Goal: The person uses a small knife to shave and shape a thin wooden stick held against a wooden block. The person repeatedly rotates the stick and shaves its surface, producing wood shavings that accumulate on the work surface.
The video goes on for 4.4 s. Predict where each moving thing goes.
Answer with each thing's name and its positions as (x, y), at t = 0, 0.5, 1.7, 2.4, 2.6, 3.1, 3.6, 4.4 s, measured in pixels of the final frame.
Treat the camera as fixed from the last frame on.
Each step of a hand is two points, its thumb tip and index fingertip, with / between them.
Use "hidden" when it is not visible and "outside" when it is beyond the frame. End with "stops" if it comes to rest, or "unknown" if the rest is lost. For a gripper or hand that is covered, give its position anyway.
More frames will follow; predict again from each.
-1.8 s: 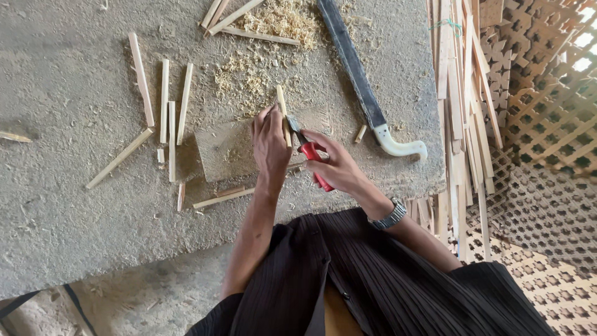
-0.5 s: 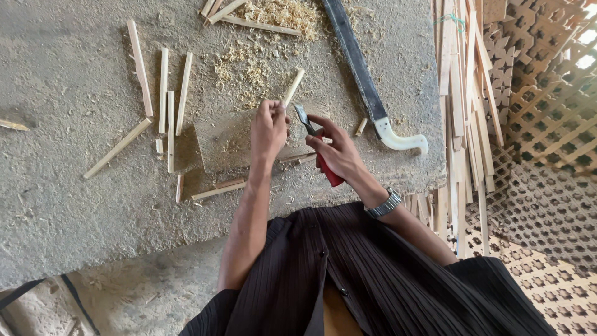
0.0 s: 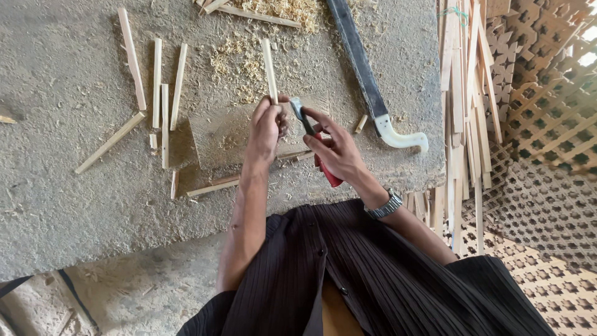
thin wooden stick: (271, 75) (270, 75) (270, 72) (270, 72) (270, 72) (257, 71) (264, 70) (271, 80)
red-handled knife: (315, 143) (303, 141) (301, 140) (301, 138) (299, 137) (297, 141) (297, 140) (295, 133)
left hand: (278, 107)/(289, 101) (271, 107)/(284, 91) (276, 102)/(287, 122) (278, 104)/(290, 119) (277, 103)/(287, 122) (254, 98)/(272, 122) (270, 107)/(287, 119) (269, 104)/(285, 134)
right hand: (309, 138)/(310, 113) (291, 142)/(288, 117) (293, 141)/(287, 115) (293, 140)/(287, 114) (291, 138)/(285, 111) (289, 145)/(279, 119) (291, 141)/(282, 114) (291, 136)/(283, 108)

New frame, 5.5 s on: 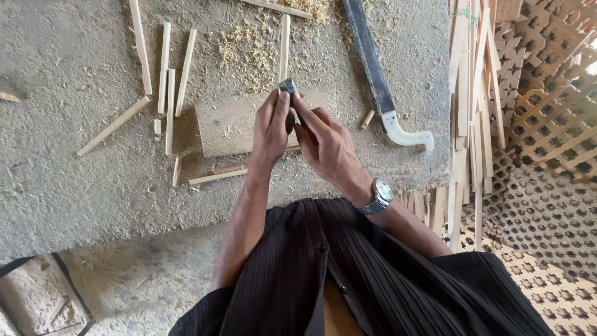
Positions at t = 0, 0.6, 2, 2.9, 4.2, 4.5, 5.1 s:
thin wooden stick: (285, 53) (280, 63) (283, 73) (279, 73) (280, 77) stops
left hand: (283, 92)/(304, 92) (281, 95)/(292, 120) (284, 103)/(298, 127) (286, 106)/(292, 125) (281, 103)/(289, 125) (282, 103)/(291, 130) (283, 100)/(290, 135)

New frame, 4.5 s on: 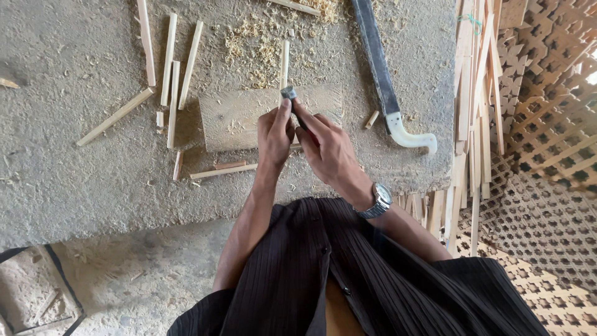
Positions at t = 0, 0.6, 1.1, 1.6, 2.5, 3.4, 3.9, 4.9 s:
red-handled knife: (306, 131) (304, 127) (310, 120) (312, 124) (302, 116) (303, 123) (306, 130) (304, 130)
left hand: (287, 100)/(295, 128) (289, 97)/(295, 134) (283, 99)/(300, 129) (284, 91)/(300, 83) (284, 90)/(294, 112) (286, 96)/(295, 126) (288, 100)/(299, 117) (278, 96)/(286, 122)
right hand: (303, 133)/(296, 104) (303, 130)/(297, 102) (304, 123)/(302, 92) (303, 124)/(300, 96) (300, 120)/(295, 90) (303, 123)/(297, 96) (299, 131)/(292, 104) (299, 132)/(289, 105)

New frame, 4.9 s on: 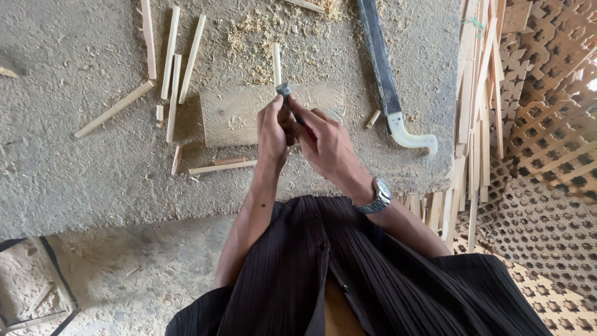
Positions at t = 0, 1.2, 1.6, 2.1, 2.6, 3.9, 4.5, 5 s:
thin wooden stick: (277, 75) (284, 75) (285, 79) (283, 77) (282, 81) (286, 78) (283, 88) (277, 76)
left hand: (279, 91)/(287, 118) (288, 95)/(296, 115) (287, 98)/(297, 127) (288, 98)/(304, 123) (284, 100)/(295, 127) (290, 100)/(297, 130) (290, 97)/(296, 134) (276, 93)/(294, 97)
right hand: (299, 128)/(290, 101) (301, 126)/(295, 99) (302, 124)/(296, 100) (303, 125)/(295, 97) (302, 128)/(292, 100) (305, 126)/(298, 99) (299, 121)/(294, 93) (309, 121)/(306, 93)

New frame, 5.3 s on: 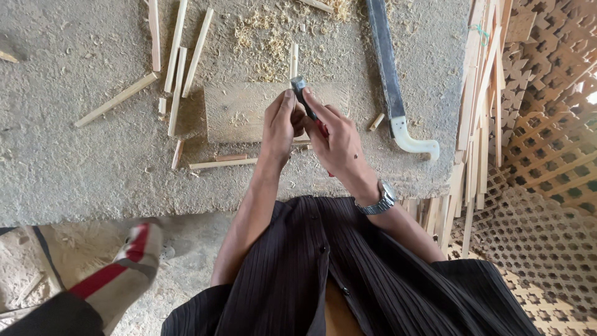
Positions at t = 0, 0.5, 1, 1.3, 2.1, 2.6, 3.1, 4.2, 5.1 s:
thin wooden stick: (293, 73) (293, 77) (294, 85) (294, 78) (293, 90) (291, 80) (290, 82) (290, 91) (294, 82)
left hand: (289, 93)/(309, 103) (296, 96)/(304, 117) (296, 96)/(306, 125) (294, 98)/(306, 115) (297, 101)/(300, 131) (294, 97)/(301, 120) (292, 99)/(300, 129) (294, 101)/(298, 132) (300, 103)/(306, 121)

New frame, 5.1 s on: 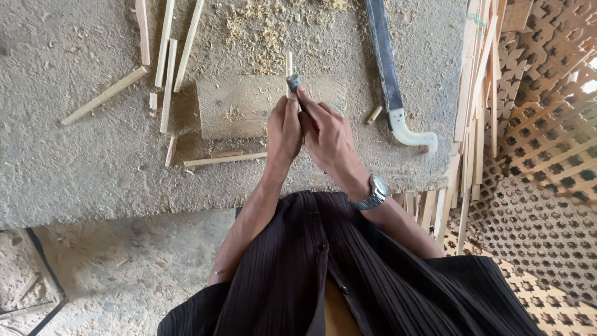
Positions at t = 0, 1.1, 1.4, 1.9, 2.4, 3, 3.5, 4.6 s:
thin wooden stick: (289, 75) (292, 88) (289, 76) (287, 76) (296, 83) (292, 72) (292, 80) (290, 74)
red-handled knife: (310, 119) (314, 105) (316, 114) (307, 108) (318, 98) (307, 111) (308, 107) (311, 116)
left hand: (296, 97)/(302, 115) (288, 100)/(304, 130) (283, 87)/(302, 86) (291, 91)/(300, 101) (291, 96)/(308, 109) (289, 90)/(298, 102) (295, 85)/(300, 114) (294, 91)/(306, 102)
right hand: (305, 118)/(298, 91) (309, 101)/(307, 73) (311, 113)/(305, 84) (305, 108)/(297, 81) (313, 93)/(309, 66) (306, 112)/(299, 85) (308, 108)/(301, 80) (308, 115)/(304, 88)

